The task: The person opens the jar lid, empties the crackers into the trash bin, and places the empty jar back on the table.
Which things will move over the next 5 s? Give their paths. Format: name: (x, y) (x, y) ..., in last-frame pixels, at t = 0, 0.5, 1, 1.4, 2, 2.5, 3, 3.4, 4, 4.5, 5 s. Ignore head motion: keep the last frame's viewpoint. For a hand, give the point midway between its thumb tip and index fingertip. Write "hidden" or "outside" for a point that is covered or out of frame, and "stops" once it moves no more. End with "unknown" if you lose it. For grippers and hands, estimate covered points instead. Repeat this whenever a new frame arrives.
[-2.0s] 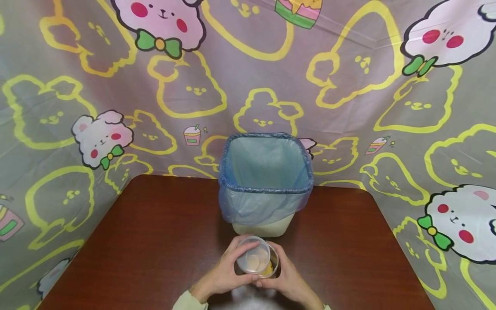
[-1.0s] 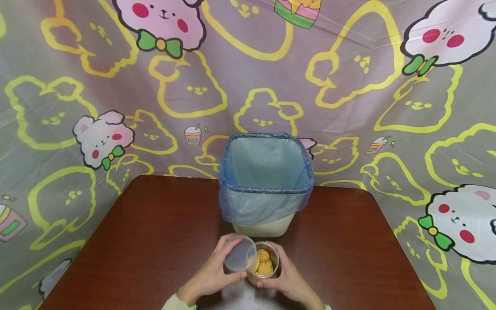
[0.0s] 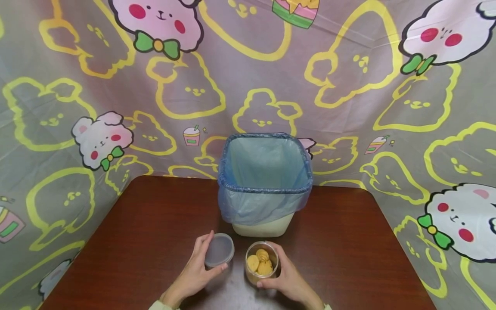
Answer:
clear round plastic lid: (219, 251) (208, 250) (197, 247) (189, 247) (183, 247) (180, 246) (179, 245) (178, 245) (166, 246) stops
left hand: (220, 248) (209, 249) (198, 245) (190, 244) (184, 246) (180, 246) (180, 246) (181, 246) (183, 215) (198, 184) (224, 160)

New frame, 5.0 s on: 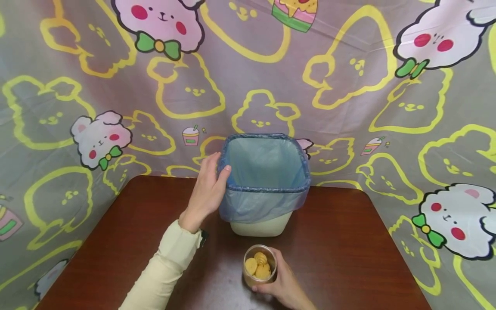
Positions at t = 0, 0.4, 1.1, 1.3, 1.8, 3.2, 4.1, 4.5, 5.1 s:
clear plastic jar: (260, 266) (261, 267) (265, 267) (266, 268) (268, 265) (286, 247) (306, 229) (312, 219) (320, 206)
round yellow crackers: (258, 265) (260, 266) (263, 267) (264, 268) (267, 265) (285, 247) (304, 229) (310, 218) (319, 205)
left hand: (224, 160) (238, 159) stops
right hand: (257, 269) (259, 269) (262, 270) (263, 270) (266, 268) (286, 248) (305, 229) (311, 219) (321, 207)

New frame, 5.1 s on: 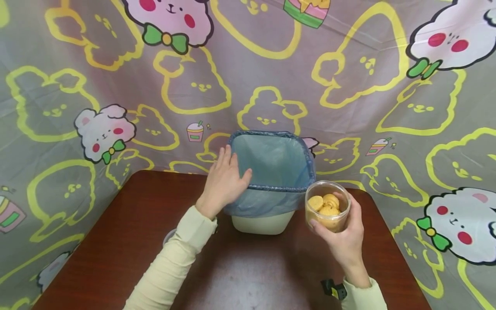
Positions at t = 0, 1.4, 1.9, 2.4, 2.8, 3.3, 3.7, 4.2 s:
clear plastic jar: (327, 207) (332, 182) (332, 170) (324, 165) (322, 164) (320, 162) stops
round yellow crackers: (325, 206) (331, 182) (332, 170) (325, 167) (325, 167) (323, 165) (321, 164) (319, 165)
right hand: (327, 208) (332, 182) (333, 168) (324, 164) (320, 164) (321, 164) (319, 163) (317, 163)

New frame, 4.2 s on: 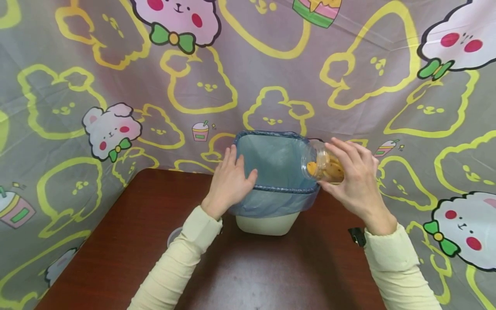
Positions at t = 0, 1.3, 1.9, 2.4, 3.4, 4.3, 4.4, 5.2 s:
round yellow crackers: (325, 167) (321, 169) (322, 168) (320, 170) stops

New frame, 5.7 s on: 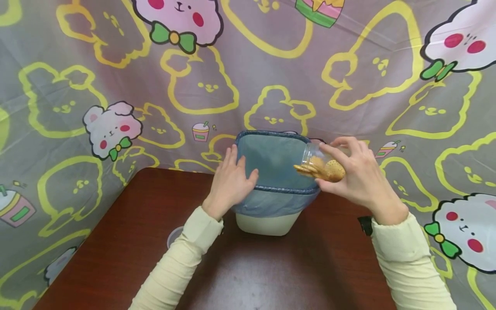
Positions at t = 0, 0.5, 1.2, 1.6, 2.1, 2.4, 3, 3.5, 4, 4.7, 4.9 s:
round yellow crackers: (319, 170) (318, 169) (317, 169) (316, 168) (315, 170) (312, 170) (310, 168) stops
right hand: (320, 164) (321, 165) (320, 168) (323, 167) (324, 166) (324, 165) (323, 163) (323, 160) (325, 157) stops

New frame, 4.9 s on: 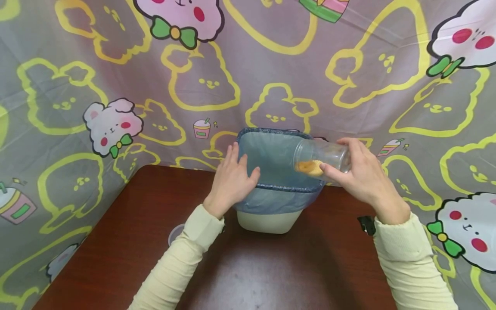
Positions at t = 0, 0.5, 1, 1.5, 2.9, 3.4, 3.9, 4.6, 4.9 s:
right hand: (330, 154) (330, 154) (330, 155) (330, 155) (321, 163) (321, 165) (322, 165) (323, 165) (326, 167)

